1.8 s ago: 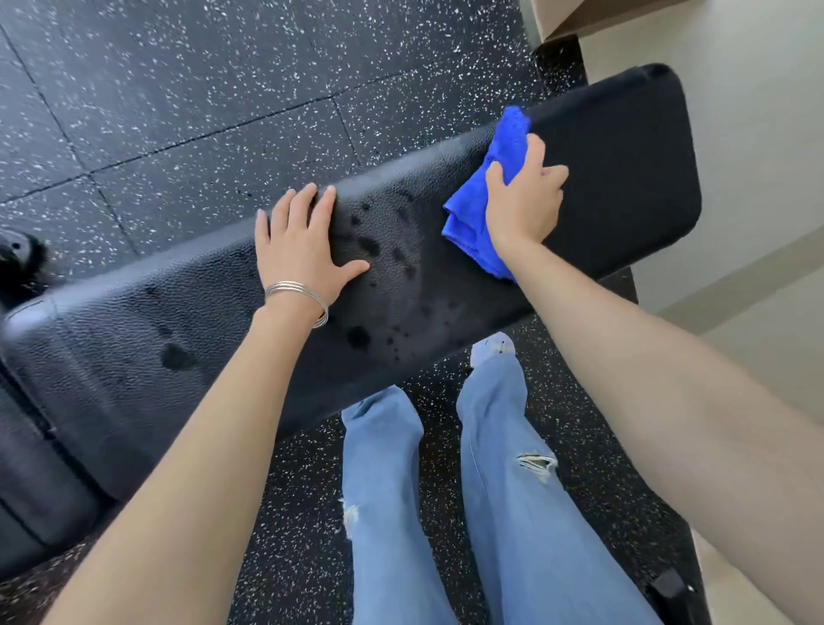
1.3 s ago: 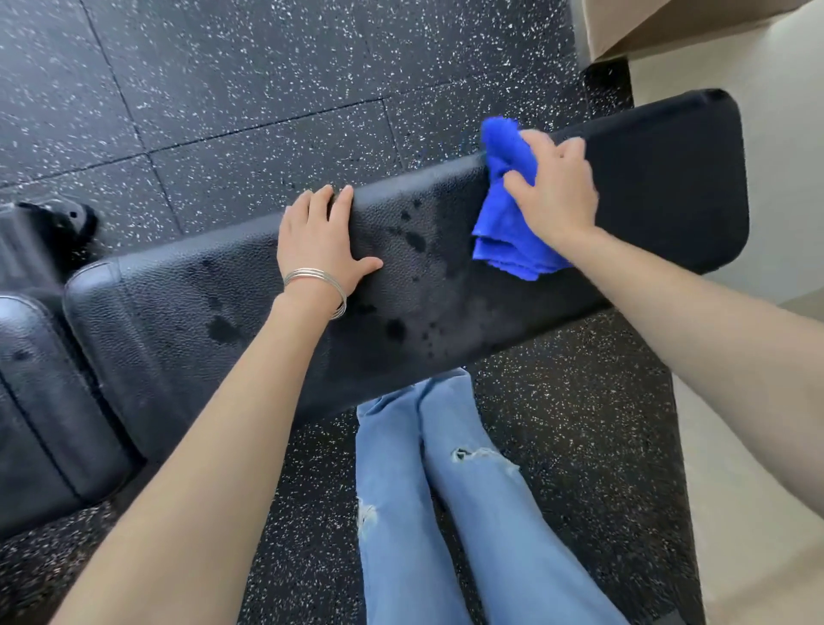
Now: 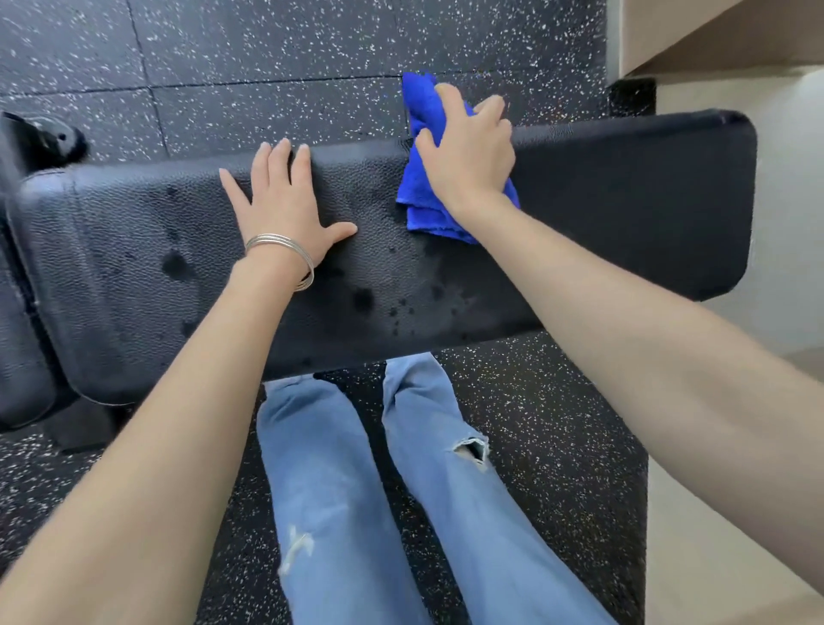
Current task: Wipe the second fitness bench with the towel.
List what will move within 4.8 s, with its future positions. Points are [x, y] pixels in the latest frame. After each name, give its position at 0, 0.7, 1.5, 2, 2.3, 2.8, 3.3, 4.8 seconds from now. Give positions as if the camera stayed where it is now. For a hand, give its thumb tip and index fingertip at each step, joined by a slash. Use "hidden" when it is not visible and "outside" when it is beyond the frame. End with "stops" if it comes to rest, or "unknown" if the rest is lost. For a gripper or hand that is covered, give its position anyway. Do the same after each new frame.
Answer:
blue towel: [435, 165] [477, 222] [476, 287] [377, 336] [555, 331] [387, 343] [483, 303] [383, 207]
left hand: [351, 221]/[296, 139] [323, 279]/[277, 152] [301, 308]/[293, 195] [298, 350]/[305, 232] [301, 348]/[305, 231] [299, 345]/[303, 236] [266, 330]/[294, 268] [187, 290]/[185, 195]
right hand: [428, 125]/[447, 87] [480, 208]/[507, 170] [485, 279]/[524, 253] [386, 342]/[394, 300] [567, 326]/[602, 302] [387, 345]/[401, 303] [498, 292]/[523, 264] [396, 175]/[432, 149]

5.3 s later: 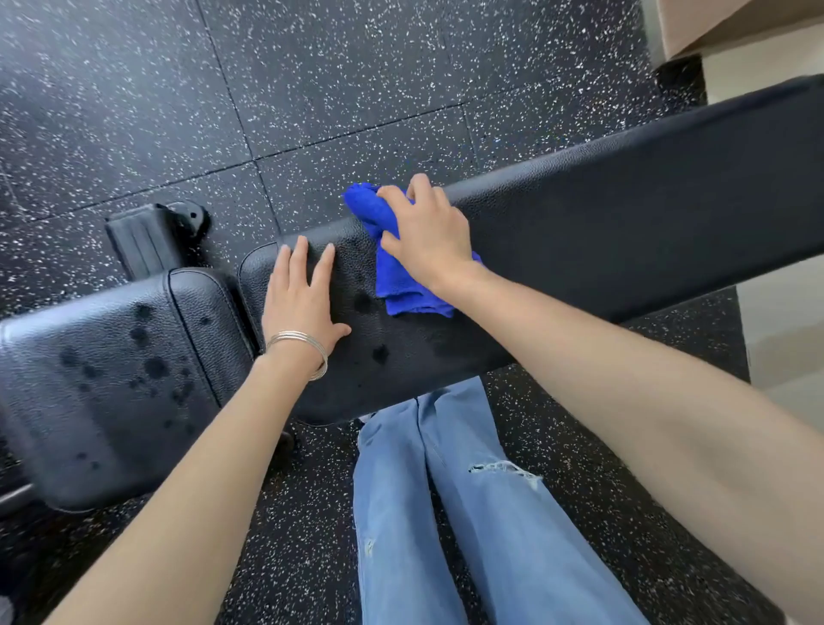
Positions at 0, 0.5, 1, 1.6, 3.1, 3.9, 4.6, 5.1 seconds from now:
blue towel: [399, 254] [493, 208] [397, 250] [409, 251] [342, 245] [282, 324] [266, 269] [322, 392]
left hand: [346, 325]/[325, 240] [357, 337]/[323, 238] [345, 336]/[323, 243] [319, 349]/[300, 273] [248, 378]/[196, 290] [243, 384]/[198, 291] [243, 387]/[199, 290] [252, 382]/[224, 301]
right hand: [387, 228]/[388, 188] [495, 180]/[506, 148] [390, 226]/[384, 188] [407, 232]/[423, 197] [328, 210]/[340, 176] [266, 322]/[265, 288] [239, 238]/[245, 204] [317, 404]/[296, 375]

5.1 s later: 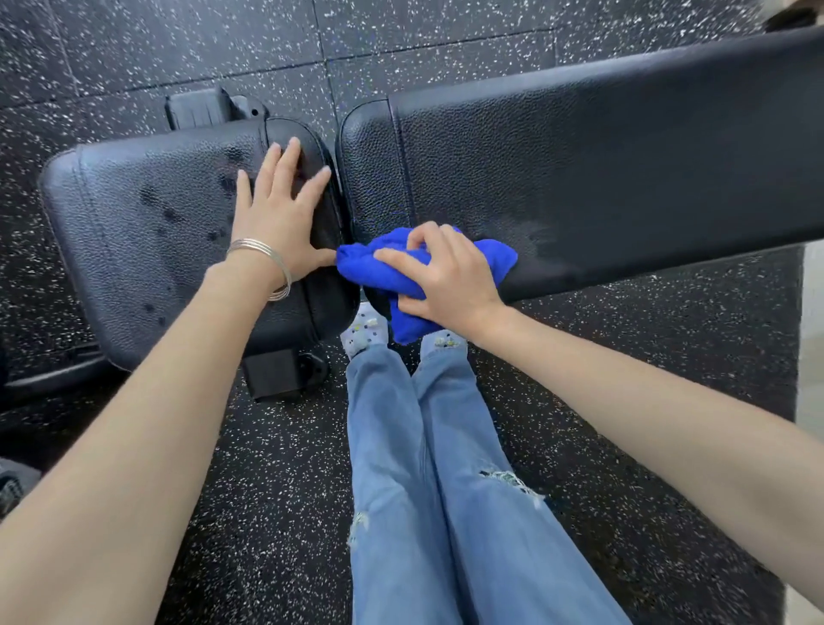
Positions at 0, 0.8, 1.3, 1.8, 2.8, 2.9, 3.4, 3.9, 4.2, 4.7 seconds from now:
blue towel: [415, 274] [554, 247] [530, 247] [547, 233] [503, 244] [462, 243] [278, 257] [251, 161] [282, 279] [277, 137]
left hand: [336, 258]/[321, 160] [378, 286]/[345, 191] [379, 285]/[344, 191] [380, 284]/[345, 190] [332, 278]/[339, 199] [307, 267]/[308, 191] [192, 309]/[127, 193] [205, 308]/[121, 190] stops
right hand: [407, 287]/[388, 253] [557, 239]/[583, 203] [535, 245]/[536, 202] [552, 216]/[574, 183] [517, 223]/[548, 199] [475, 226]/[506, 201] [258, 247]/[277, 218] [230, 137]/[240, 101] [268, 286]/[270, 250] [261, 85]/[272, 52]

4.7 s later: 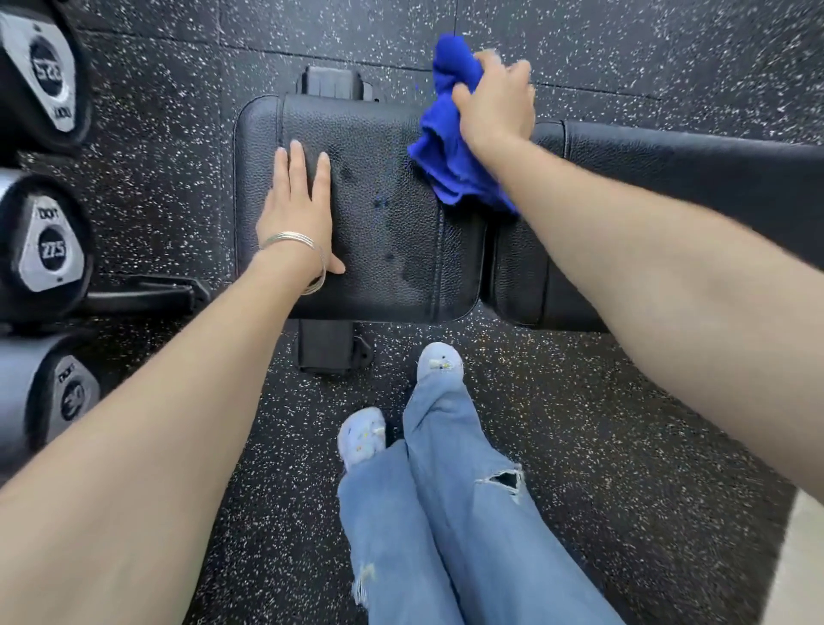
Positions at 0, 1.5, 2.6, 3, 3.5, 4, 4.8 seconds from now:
blue towel: [453, 131] [333, 133] [311, 217] [441, 283] [410, 286] [372, 316] [271, 231]
left hand: [343, 269]/[316, 147] [263, 247]/[223, 148] [248, 247]/[239, 137] [266, 258]/[265, 150] [263, 258]/[266, 152] [265, 256]/[267, 150] [206, 187]/[209, 100]
right hand: [465, 84]/[479, 58] [331, 86]/[358, 69] [297, 214]/[316, 187] [446, 274]/[469, 246] [403, 286]/[434, 267] [369, 321]/[394, 294] [257, 214]/[277, 185]

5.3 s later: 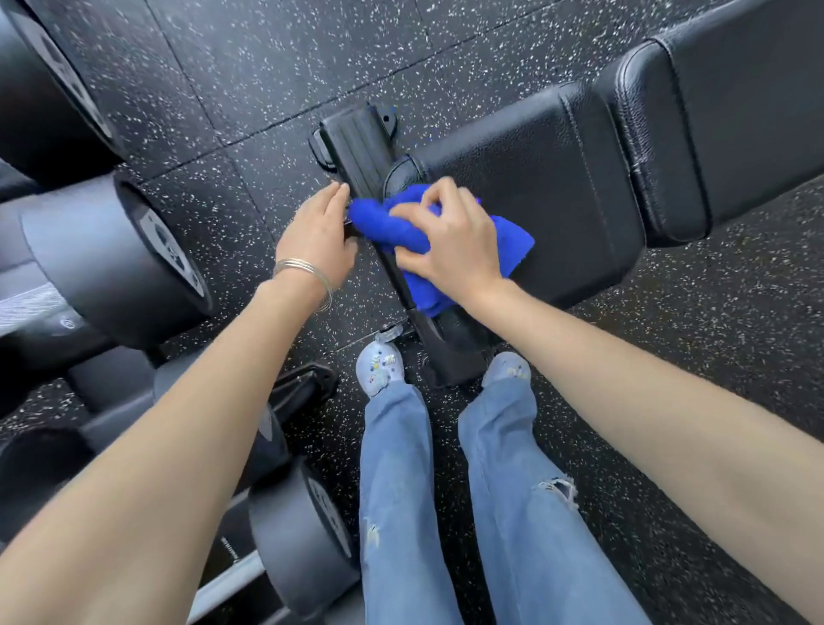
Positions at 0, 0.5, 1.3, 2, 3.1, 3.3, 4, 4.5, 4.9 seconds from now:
blue towel: [427, 241] [520, 327] [537, 222] [659, 213] [806, 78] [735, 106] outside [794, 117] [755, 142]
left hand: [347, 235]/[338, 178] [405, 209]/[389, 157] [449, 209]/[420, 140] [550, 142]/[508, 95] [676, 115]/[651, 44] [662, 127]/[649, 50] [676, 136]/[662, 51] [651, 155]/[655, 76] [602, 208]/[598, 137]
right hand: [405, 243]/[404, 218] [506, 337]/[495, 314] [530, 194]/[542, 161] [663, 210]/[672, 176] outside [724, 93]/[741, 56] [823, 85]/outside [803, 108]/[808, 71] [763, 128]/[786, 95]

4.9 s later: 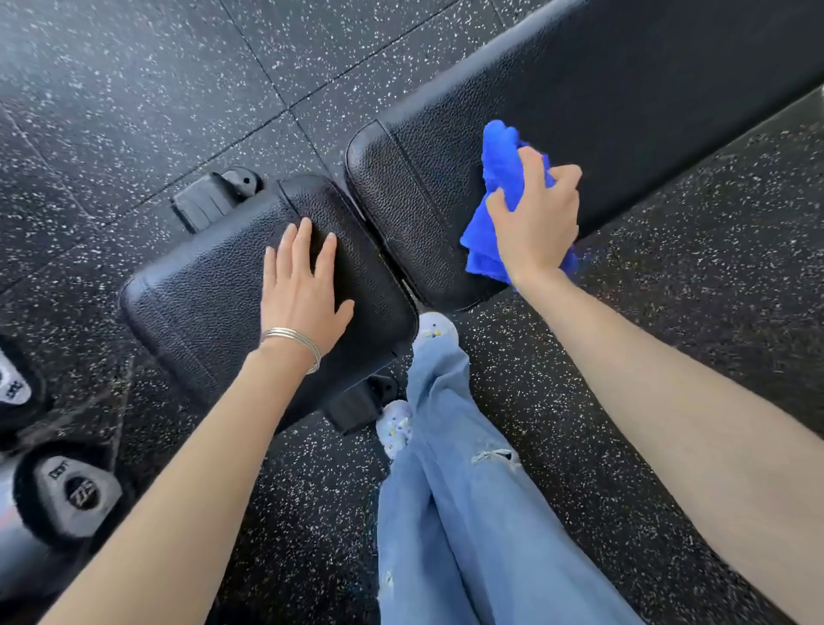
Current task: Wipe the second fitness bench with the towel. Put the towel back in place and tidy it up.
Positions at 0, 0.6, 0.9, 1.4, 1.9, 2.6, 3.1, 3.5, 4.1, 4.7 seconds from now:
blue towel: [505, 206] [404, 333] [456, 375] hidden hidden hidden hidden hidden outside outside
left hand: [349, 295]/[326, 227] [323, 388]/[297, 315] [303, 425]/[257, 312] unknown
right hand: [503, 193]/[524, 155] [381, 333]/[375, 290] [424, 385]/[404, 311] unknown

